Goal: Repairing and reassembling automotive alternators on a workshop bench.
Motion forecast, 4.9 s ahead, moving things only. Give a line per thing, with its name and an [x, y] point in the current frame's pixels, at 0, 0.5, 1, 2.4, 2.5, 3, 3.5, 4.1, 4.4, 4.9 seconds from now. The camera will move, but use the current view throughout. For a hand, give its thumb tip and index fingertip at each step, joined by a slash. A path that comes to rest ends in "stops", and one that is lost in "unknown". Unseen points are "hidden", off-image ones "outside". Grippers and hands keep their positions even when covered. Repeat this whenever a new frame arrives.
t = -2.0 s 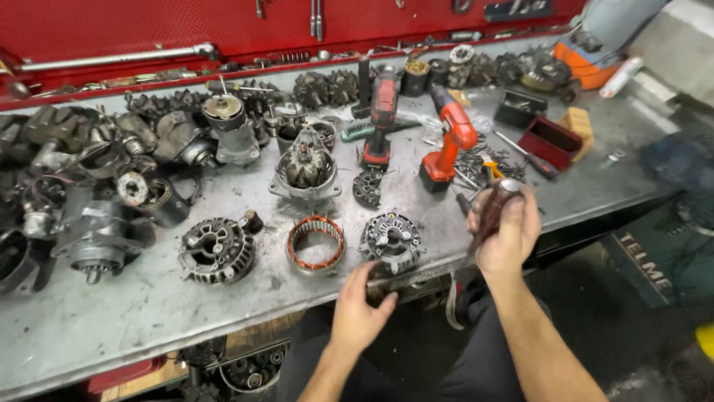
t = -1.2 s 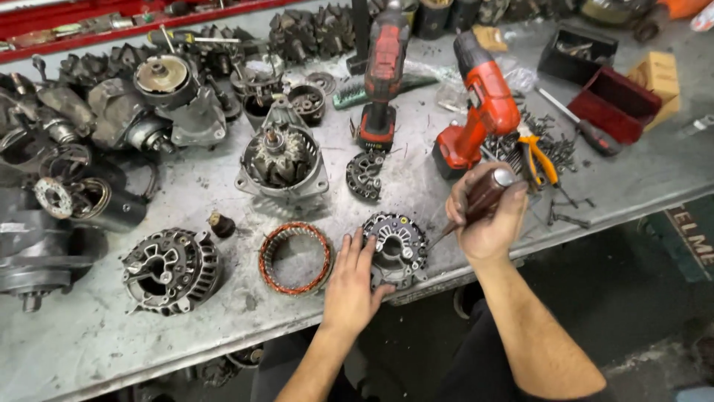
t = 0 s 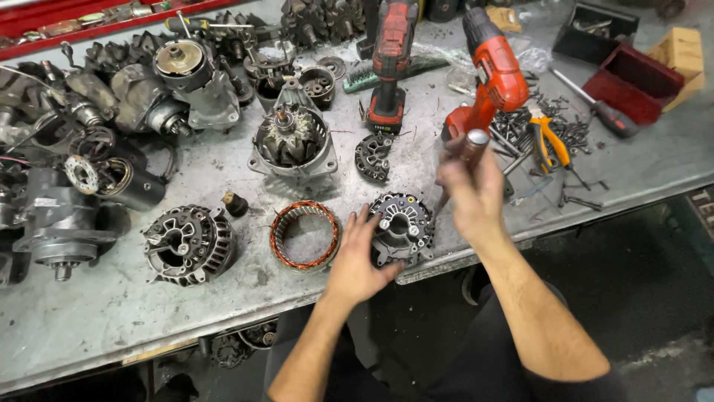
red-brown handled screwdriver: [462, 165] [490, 182] [452, 169] [460, 177] [448, 175] [464, 185] [460, 192] [455, 202] [457, 196] [454, 205]
left hand: [400, 268]/[375, 212] [502, 201]/[490, 164] [490, 189]/[462, 151] [480, 200]/[454, 172] [478, 198]/[447, 172] [485, 205]/[462, 183] [473, 224]/[463, 175] [478, 225]/[458, 154] [470, 231]/[462, 165] [401, 273]/[423, 199]
right hand: [473, 159]/[457, 154] [451, 220]/[450, 189] [429, 219]/[434, 206] [432, 223]/[433, 209] [430, 223]/[434, 212] [429, 228]/[440, 196] [453, 206]/[486, 181] [451, 198]/[490, 175] [490, 183]/[496, 167] [462, 188]/[503, 180]

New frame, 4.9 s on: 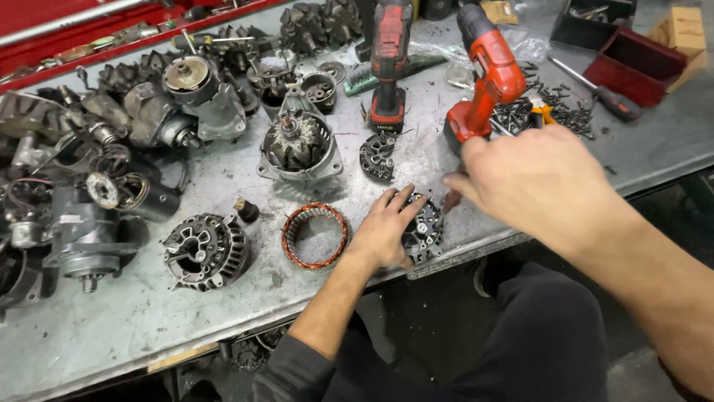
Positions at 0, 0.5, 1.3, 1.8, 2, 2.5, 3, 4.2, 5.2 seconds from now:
red-brown handled screwdriver: [452, 201] [453, 195] [455, 184] [494, 180] [507, 178] [532, 175] [447, 189] [440, 207] [440, 207]
aluminium alternator rear housing: [413, 229] [413, 229] [415, 225] [415, 226] [416, 227] [420, 226] [404, 275] hidden [516, 354]
copper-wound stator ring: [315, 237] [315, 237] [315, 237] [315, 237] [315, 237] [315, 237] [315, 237] [482, 262] outside
left hand: [406, 270]/[424, 196] [406, 267]/[426, 199] [406, 266]/[423, 196] [406, 267]/[423, 201] [404, 264]/[421, 199] [411, 267]/[408, 185] [400, 321]/[378, 237] unknown
right hand: [459, 184]/[498, 174] [472, 184]/[477, 189] [483, 118]/[466, 166] [477, 151]/[452, 188] [473, 143]/[447, 181] [571, 153]/[539, 166] [445, 213]/[463, 189] [467, 306]/[476, 266] outside

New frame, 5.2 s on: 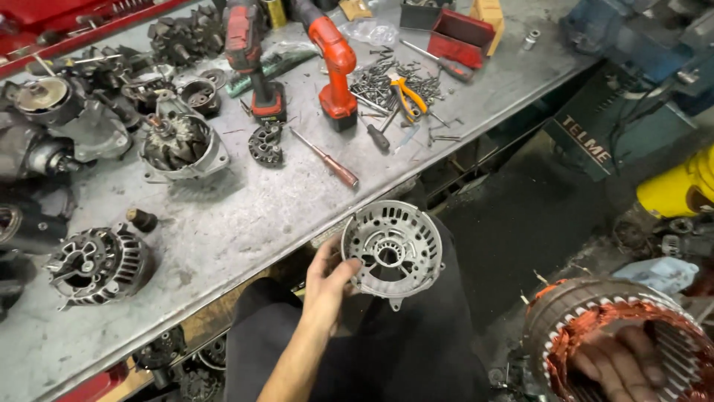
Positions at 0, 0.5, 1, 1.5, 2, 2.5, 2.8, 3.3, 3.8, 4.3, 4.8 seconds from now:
aluminium alternator rear housing: [392, 251] [452, 287] [456, 287] [458, 281] [458, 281] [458, 281] [458, 281] [464, 286] [457, 285] [448, 284] [446, 284]
copper-wound stator ring: [623, 352] [627, 360] [627, 353] [621, 338] [469, 282] [503, 329] [513, 308] [487, 301] [479, 294] [466, 287] [464, 286]
left hand: [361, 267]/[346, 232] [410, 282]/[392, 248] [426, 280]/[395, 242] [494, 344]/[476, 243] [418, 311]/[419, 214] [453, 317]/[479, 246] [469, 305]/[475, 238] [454, 288]/[453, 238] [428, 269]/[440, 235] [412, 277]/[427, 231] [407, 264]/[425, 230]
right hand: [660, 360]/[661, 378] [666, 370]/[666, 380] [688, 397]/[684, 390] [669, 387]/[656, 374] [570, 325]/[573, 284] [559, 354]/[561, 274] [553, 325]/[558, 267] [528, 320]/[527, 271] [519, 318]/[525, 270] [506, 310]/[518, 265] [553, 332]/[516, 276]

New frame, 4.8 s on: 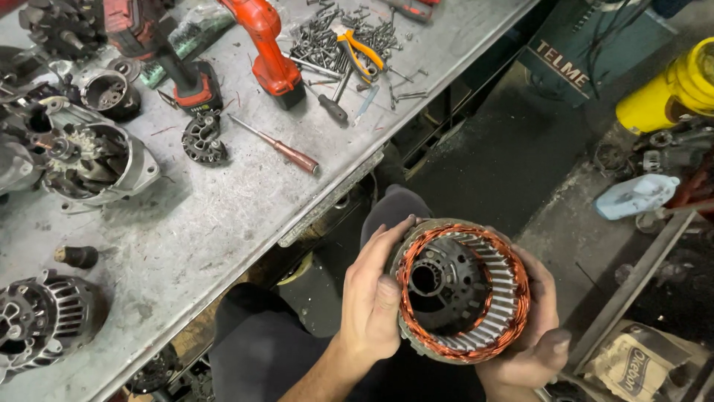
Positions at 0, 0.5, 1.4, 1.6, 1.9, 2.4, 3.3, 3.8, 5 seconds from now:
aluminium alternator rear housing: [438, 279] [436, 279] [434, 277] [431, 278] [428, 277] [424, 277] [420, 294] [425, 294] [410, 317]
copper-wound stator ring: [461, 290] [457, 289] [449, 287] [445, 285] [441, 283] [433, 282] [434, 313] [444, 309] [412, 329]
left hand: [389, 278]/[406, 218] [368, 272]/[407, 224] [350, 269]/[404, 227] [342, 269]/[390, 229] [336, 260]/[383, 236] [334, 244]/[372, 230] [358, 308]/[378, 264] [404, 386]/[385, 258] [403, 399]/[358, 271]
right hand: [567, 321]/[514, 250] [558, 329]/[513, 250] [545, 346]/[504, 255] [511, 337]/[506, 253] [490, 324]/[502, 253] [447, 345]/[501, 249] [439, 384]/[499, 286] [468, 376]/[520, 287] outside/[466, 292]

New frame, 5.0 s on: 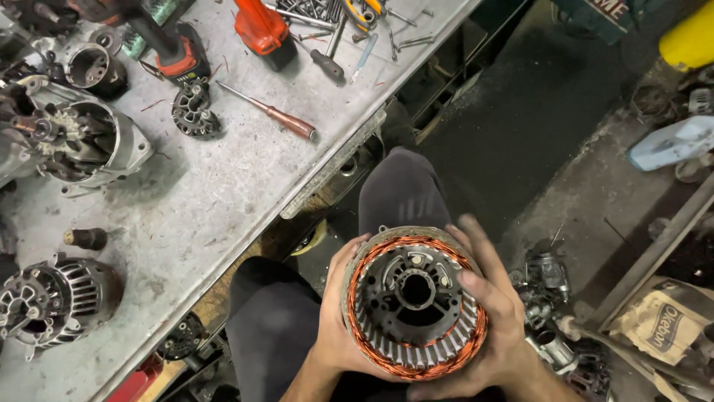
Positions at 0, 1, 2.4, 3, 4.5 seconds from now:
copper-wound stator ring: [415, 304] [427, 312] [437, 307] [433, 303] [427, 323]
left hand: [408, 370]/[360, 243] [404, 384]/[347, 268] [406, 371]/[352, 287] [398, 366]/[357, 280] [395, 360]/[368, 261]
right hand: [418, 399]/[470, 267] [435, 380]/[481, 295] [446, 379]/[469, 322] [447, 382]/[471, 318] [459, 394]/[471, 330]

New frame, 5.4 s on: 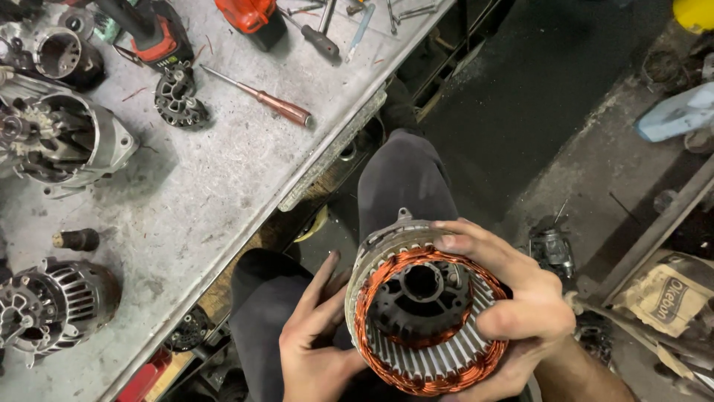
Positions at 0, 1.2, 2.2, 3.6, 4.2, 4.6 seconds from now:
aluminium alternator rear housing: [419, 285] [430, 281] [445, 283] [429, 291] [423, 289] [419, 299]
copper-wound stator ring: [428, 315] [453, 308] [481, 311] [439, 323] [435, 317] [436, 335]
left hand: [392, 338]/[358, 274] [400, 338]/[375, 291] [400, 349]/[373, 287] [402, 347]/[377, 270] [391, 341]/[365, 273] [391, 349]/[368, 275]
right hand: [454, 387]/[477, 321] [491, 394]/[512, 294] [519, 388]/[555, 298] [480, 370]/[474, 322] [461, 392]/[476, 317] [478, 392]/[487, 341]

